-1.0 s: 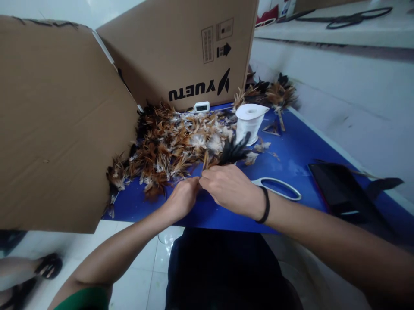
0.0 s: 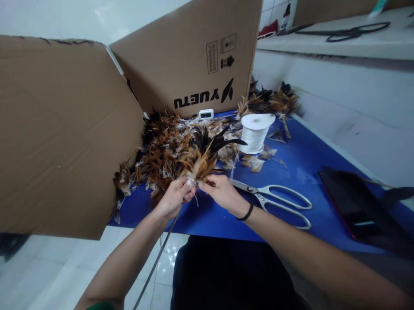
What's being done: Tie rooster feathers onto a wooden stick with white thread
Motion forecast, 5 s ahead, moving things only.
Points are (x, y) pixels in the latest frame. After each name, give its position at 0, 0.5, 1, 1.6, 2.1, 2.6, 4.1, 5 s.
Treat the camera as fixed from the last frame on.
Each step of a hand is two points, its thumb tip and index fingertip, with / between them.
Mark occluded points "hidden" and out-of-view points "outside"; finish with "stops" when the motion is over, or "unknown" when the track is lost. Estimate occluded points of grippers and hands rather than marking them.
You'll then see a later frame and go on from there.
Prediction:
wooden stick with feather bunch: (195, 176) (204, 172) (207, 171) (210, 173) (212, 173) (215, 173) (217, 173) (215, 177)
white thread strand: (195, 189) (203, 180) (207, 179) (209, 180) (212, 181) (216, 182) (220, 182) (215, 189)
left hand: (198, 181)/(194, 189) (206, 175)/(203, 185) (210, 175)/(209, 182) (212, 174)/(210, 186) (208, 178)/(209, 183) (211, 185)/(217, 183) (216, 186)/(217, 186) (212, 187)/(211, 188)
right hand: (197, 183)/(206, 191) (205, 182)/(218, 191) (207, 186)/(217, 188) (211, 184)/(214, 189) (215, 185)/(215, 189) (217, 187)/(220, 191) (227, 179)/(221, 185) (223, 185)/(215, 187)

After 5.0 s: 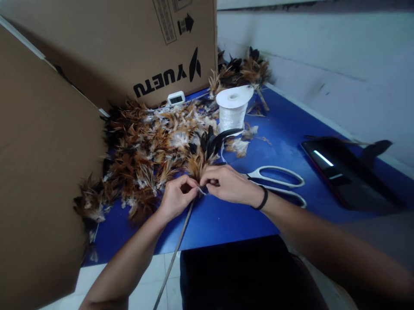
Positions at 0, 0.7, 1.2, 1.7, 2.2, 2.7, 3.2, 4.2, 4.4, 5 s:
wooden stick with feather bunch: (199, 176) (197, 171) (197, 171) (198, 175) (199, 179) (200, 185) (198, 184) (202, 188) (202, 189) (197, 183)
white thread strand: (201, 190) (199, 182) (199, 183) (200, 184) (202, 186) (201, 193) (198, 191) (204, 197) stops
left hand: (198, 188)/(197, 190) (194, 194)/(198, 193) (196, 197)/(199, 195) (196, 197)/(199, 196) (192, 195)/(199, 193) (189, 196)/(195, 195) (185, 187)/(190, 191) (198, 194)/(197, 193) stops
right hand: (209, 184)/(201, 188) (204, 180)/(195, 182) (204, 178)/(196, 180) (205, 181)/(204, 184) (212, 183)/(211, 188) (216, 187)/(216, 193) (215, 187)/(217, 194) (214, 193)/(213, 197) (211, 197)/(211, 201) (202, 194)/(202, 194)

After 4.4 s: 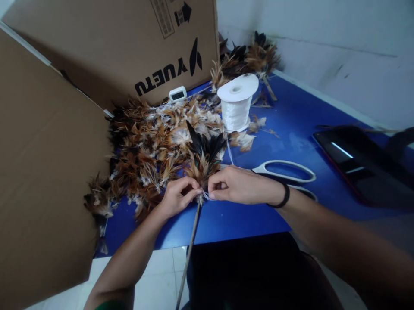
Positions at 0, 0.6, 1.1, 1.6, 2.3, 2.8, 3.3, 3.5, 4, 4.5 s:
white thread strand: (206, 195) (205, 193) (206, 184) (201, 190) (201, 190) (199, 192) (199, 187) (199, 187) (200, 190) (199, 190)
left hand: (201, 192)/(197, 190) (200, 194)/(204, 192) (199, 191)/(199, 192) (199, 190)/(197, 191) (201, 191)/(200, 189) (203, 194)/(198, 186) (201, 184)/(188, 181) (200, 186)/(191, 183) (198, 189)/(195, 188) (198, 194)/(200, 190)
right hand: (213, 194)/(213, 198) (203, 191)/(203, 191) (216, 173)/(211, 175) (203, 188)/(201, 190) (204, 188)/(201, 194) stops

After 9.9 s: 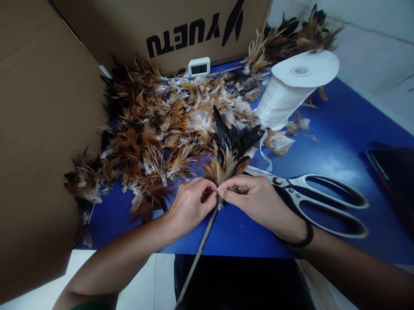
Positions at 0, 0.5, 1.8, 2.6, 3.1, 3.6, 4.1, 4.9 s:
wooden stick with feather bunch: (221, 182) (221, 183) (222, 186) (190, 170) (150, 150) (120, 174) (148, 189) (156, 197)
large silver scissors: (303, 194) (303, 194) (303, 194) hidden hidden hidden (248, 283) (240, 272)
white thread strand: (218, 190) (217, 191) (220, 190) (202, 170) (179, 149) (165, 168) (167, 176) (172, 172)
left hand: (215, 193)/(218, 194) (215, 194)/(216, 197) (207, 196)/(209, 192) (195, 195)/(181, 187) (160, 171)/(156, 167) (131, 190)/(141, 197) (150, 207)/(151, 211) (161, 206)/(164, 213)
right hand: (226, 191)/(217, 193) (224, 193)/(218, 195) (248, 204)/(234, 193) unknown

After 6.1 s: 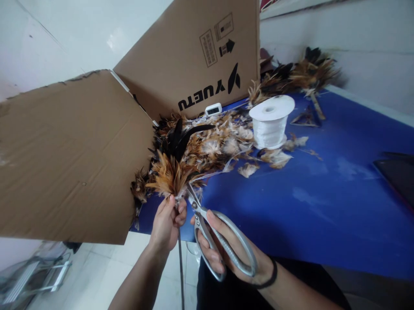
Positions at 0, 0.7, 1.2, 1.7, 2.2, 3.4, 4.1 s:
wooden stick with feather bunch: (175, 191) (169, 188) (178, 176) (154, 182) (140, 194) (176, 184) (184, 183)
large silver scissors: (209, 224) (229, 226) (269, 199) (259, 204) (266, 205) stops
white thread strand: (192, 183) (222, 195) (222, 195) (222, 195) (222, 195) (222, 195) hidden
left hand: (175, 194)/(176, 204) (168, 191)/(172, 197) (178, 182)/(182, 191) (155, 185)/(159, 195) (142, 203)/(142, 198) (177, 197)/(176, 186) (184, 196)/(191, 201)
right hand: (208, 210)/(194, 224) (218, 225)/(218, 227) (274, 205)/(264, 188) (260, 205)/(256, 191) (185, 187)/(188, 189) (181, 190)/(187, 189) (185, 190)/(188, 193)

